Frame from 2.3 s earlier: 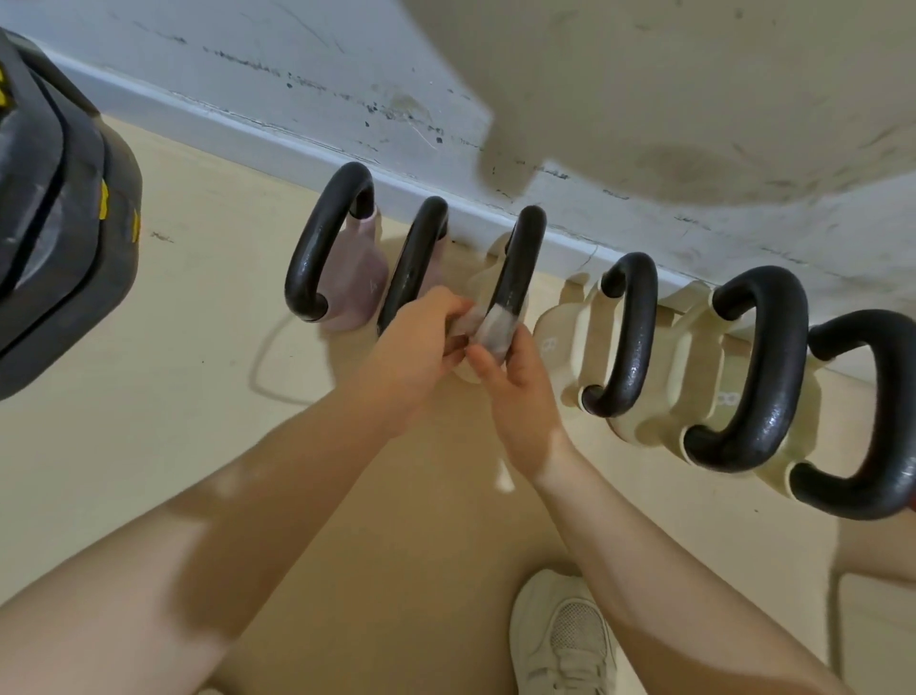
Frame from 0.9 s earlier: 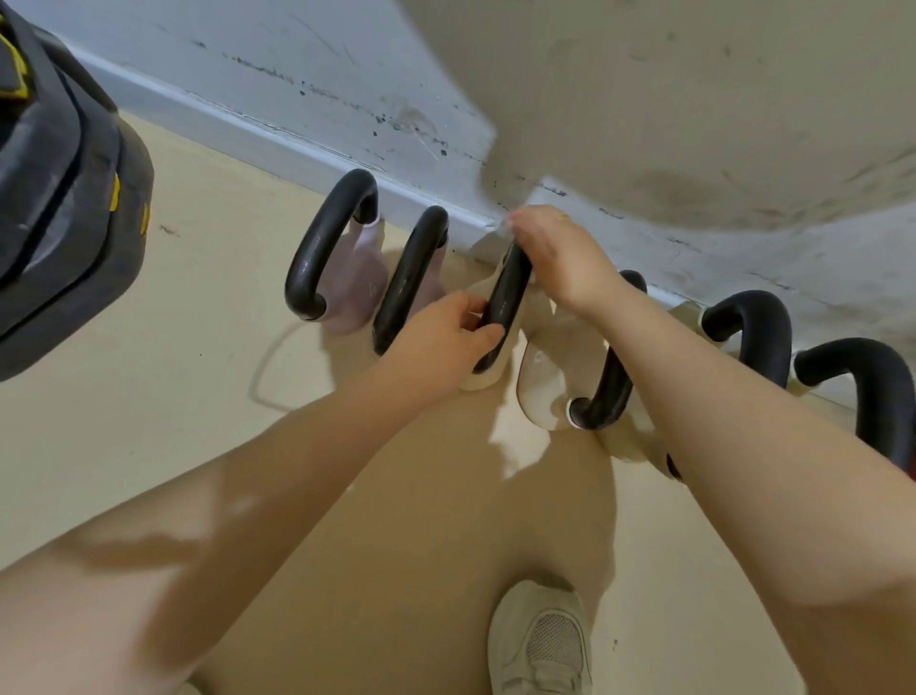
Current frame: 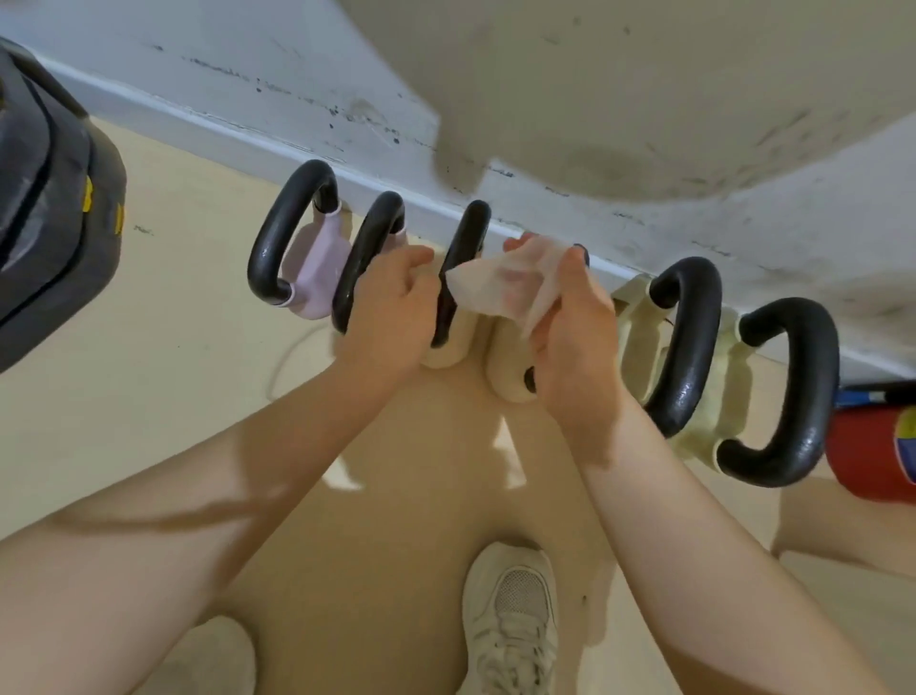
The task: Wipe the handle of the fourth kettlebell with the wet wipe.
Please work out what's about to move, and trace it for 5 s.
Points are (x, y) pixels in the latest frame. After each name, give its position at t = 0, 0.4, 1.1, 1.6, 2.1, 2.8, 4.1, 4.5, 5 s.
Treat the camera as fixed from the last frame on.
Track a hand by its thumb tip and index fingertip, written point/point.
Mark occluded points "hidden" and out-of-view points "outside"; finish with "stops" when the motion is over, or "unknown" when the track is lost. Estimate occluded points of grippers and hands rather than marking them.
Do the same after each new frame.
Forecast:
white wet wipe: (508, 282) (668, 305) (559, 311) (575, 259) (591, 277) (562, 262) (548, 252) (546, 254) (545, 299)
left hand: (432, 273)/(456, 266) (590, 315)/(552, 291) (578, 339)/(576, 334) (572, 344)/(568, 339) (569, 346)/(568, 339) (567, 346)/(565, 343) (568, 347)/(565, 341) (568, 351)/(533, 315) (524, 286)/(532, 296)
right hand: (559, 247)/(504, 260) (731, 294)/(691, 278) (568, 297)/(553, 288) (590, 259)/(599, 266) (597, 279)/(593, 269) (578, 265)/(570, 278) (548, 286)/(575, 301) (549, 285)/(573, 319) (551, 380)/(540, 374)

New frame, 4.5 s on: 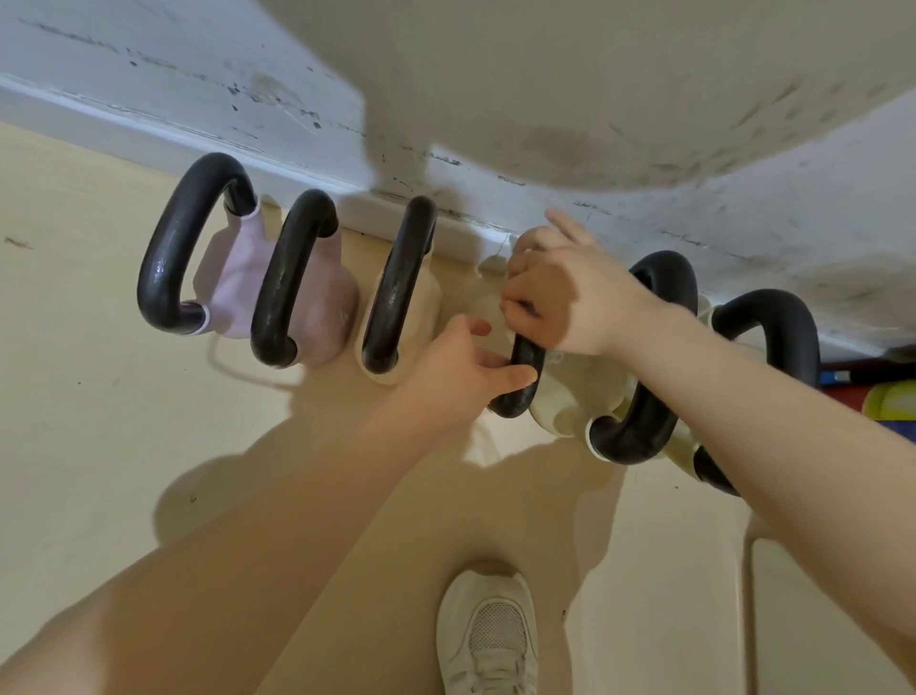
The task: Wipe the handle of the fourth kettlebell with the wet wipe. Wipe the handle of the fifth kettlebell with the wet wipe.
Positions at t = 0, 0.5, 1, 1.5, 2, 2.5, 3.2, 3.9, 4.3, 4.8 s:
white wet wipe: (504, 261) (506, 314) (507, 367) (525, 405) (818, 409) (691, 365) (685, 299) (666, 256) (632, 296) (655, 288)
left hand: (534, 372)/(494, 328) (479, 303)/(491, 309) (526, 309)/(550, 343) (532, 339)/(544, 347) (672, 394)/(667, 341) (689, 375)/(680, 349) (665, 381)/(661, 340) (688, 388)/(669, 380) (691, 375)/(674, 358) (678, 381)/(670, 375)
right hand: (508, 299)/(538, 332) (518, 400)/(505, 391) (495, 382)/(547, 325) (534, 421)/(522, 406) (812, 420)/(779, 463) (714, 360)/(669, 370) (690, 294)/(672, 296) (673, 248)/(636, 253) (652, 266)/(632, 294) (625, 300)/(669, 313)

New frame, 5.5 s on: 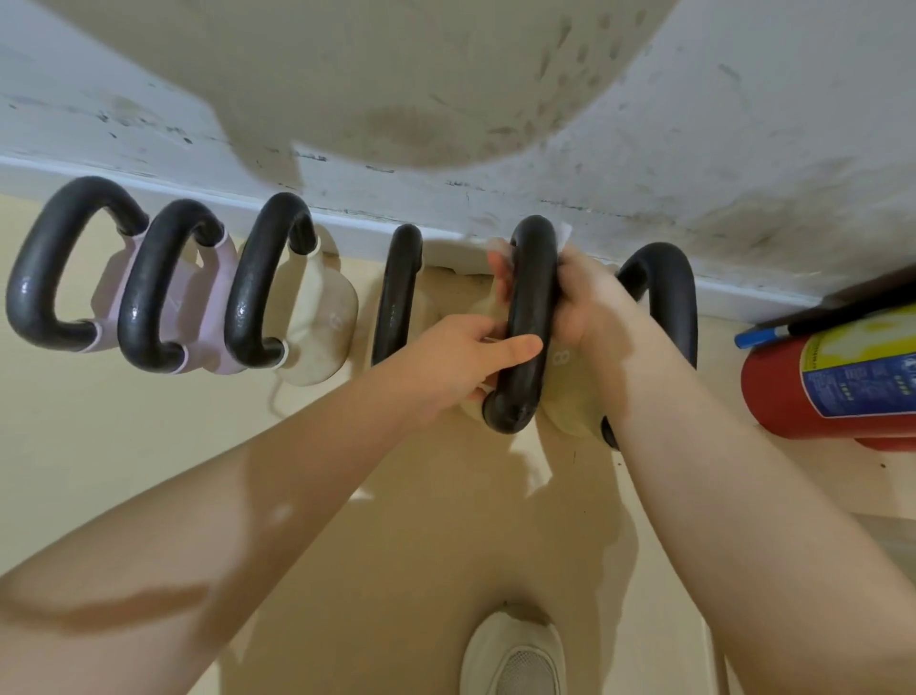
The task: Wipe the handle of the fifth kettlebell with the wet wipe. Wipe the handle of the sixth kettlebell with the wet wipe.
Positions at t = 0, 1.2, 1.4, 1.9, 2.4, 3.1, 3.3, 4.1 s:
white wet wipe: (560, 236) (513, 425) (530, 382) (516, 309) (519, 325) (529, 341) (530, 320) (801, 393)
left hand: (541, 333)/(539, 336) (513, 363)/(510, 356) (492, 346)/(514, 360) (417, 340)/(443, 367) (394, 317)/(415, 324) (524, 419)/(529, 377) (521, 412)/(514, 373) (671, 368)/(687, 355)
right hand: (550, 232)/(503, 253) (487, 408)/(501, 372) (505, 389)/(522, 336) (499, 385)/(497, 386) (500, 400)/(510, 372) (522, 331)/(508, 333) (517, 321)/(503, 323) (876, 397)/(848, 362)

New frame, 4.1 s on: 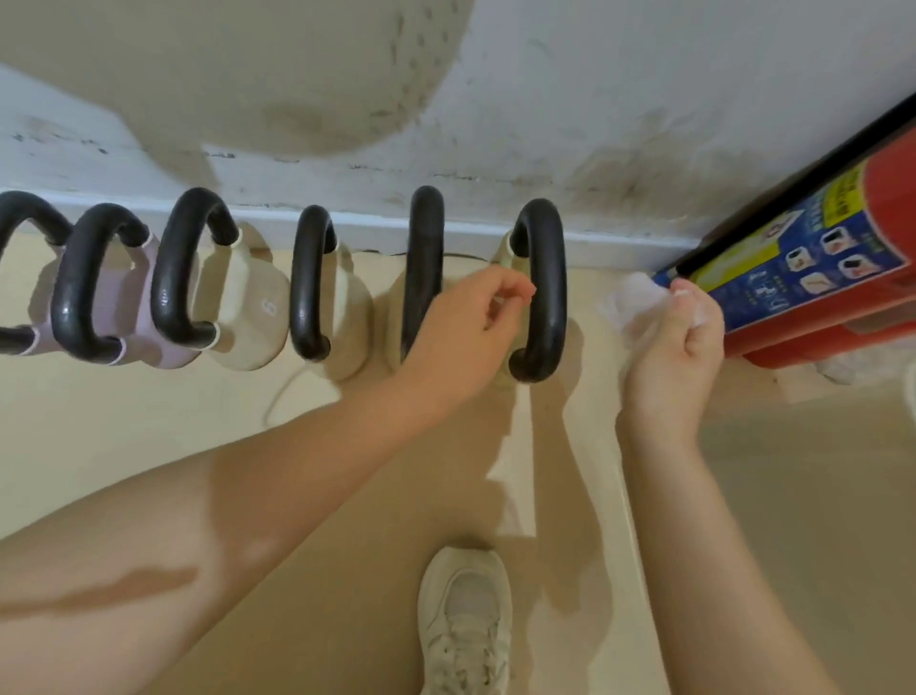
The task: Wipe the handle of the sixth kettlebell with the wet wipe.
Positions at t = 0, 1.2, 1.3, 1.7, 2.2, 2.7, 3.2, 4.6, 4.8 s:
white wet wipe: (637, 304) (563, 246) (562, 239) (550, 246) (544, 207) (553, 227) (503, 214) (546, 228) (535, 261)
left hand: (522, 291)/(537, 281) (562, 304)/(554, 268) (562, 304)/(552, 263) (560, 305)/(555, 265) (555, 317)/(551, 297) (548, 324)/(548, 305) (553, 317)/(547, 296) (501, 297)/(516, 287) (518, 298)/(536, 293)
right hand: (683, 296)/(668, 274) (570, 239)/(549, 246) (577, 228)/(549, 247) (553, 231)/(559, 228) (548, 197)/(530, 214) (538, 235)/(519, 254) (512, 195)/(495, 177) (529, 293)/(523, 244) (532, 287)/(550, 236)

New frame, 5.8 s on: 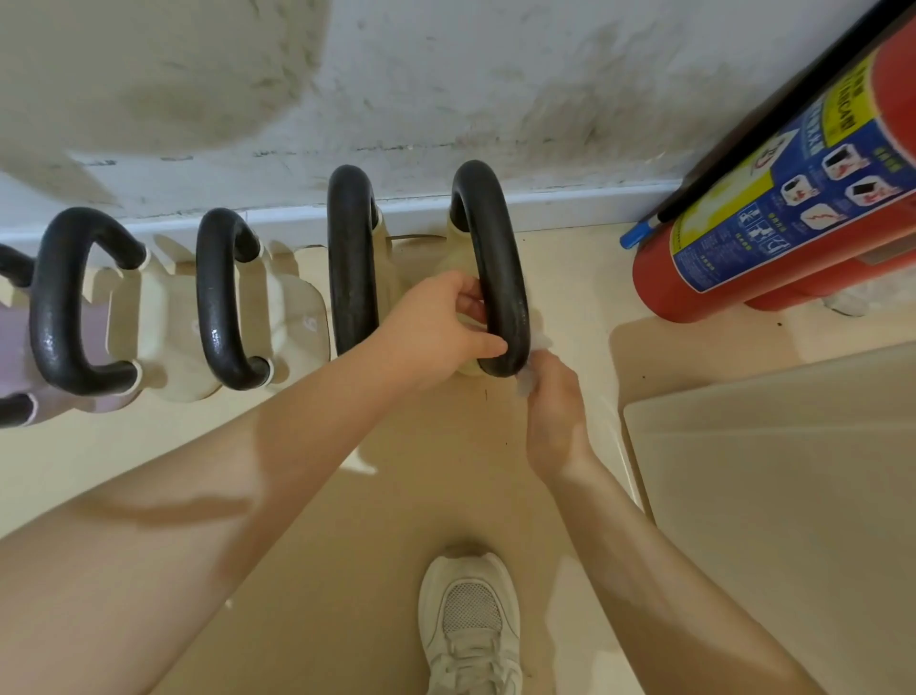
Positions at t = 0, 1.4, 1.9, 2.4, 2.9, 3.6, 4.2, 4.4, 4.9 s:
white wet wipe: (532, 358) (518, 302) (510, 301) (509, 287) (511, 347) (501, 188) (496, 285) (496, 323) (206, 353)
left hand: (508, 346)/(499, 293) (437, 213)/(473, 236) (415, 244)/(456, 274) (474, 283)/(502, 270) (501, 308)/(506, 272) (448, 219)/(486, 261) (362, 241)/(411, 289) (317, 276)/(370, 321) (168, 326)/(237, 361)
right hand: (532, 352)/(504, 362) (471, 364)/(475, 353) (487, 357)/(469, 326) (522, 265)/(488, 289) (491, 356)/(508, 313) (473, 267)/(452, 220) (474, 370)/(492, 382) (488, 378)/(490, 385) (174, 349)/(158, 341)

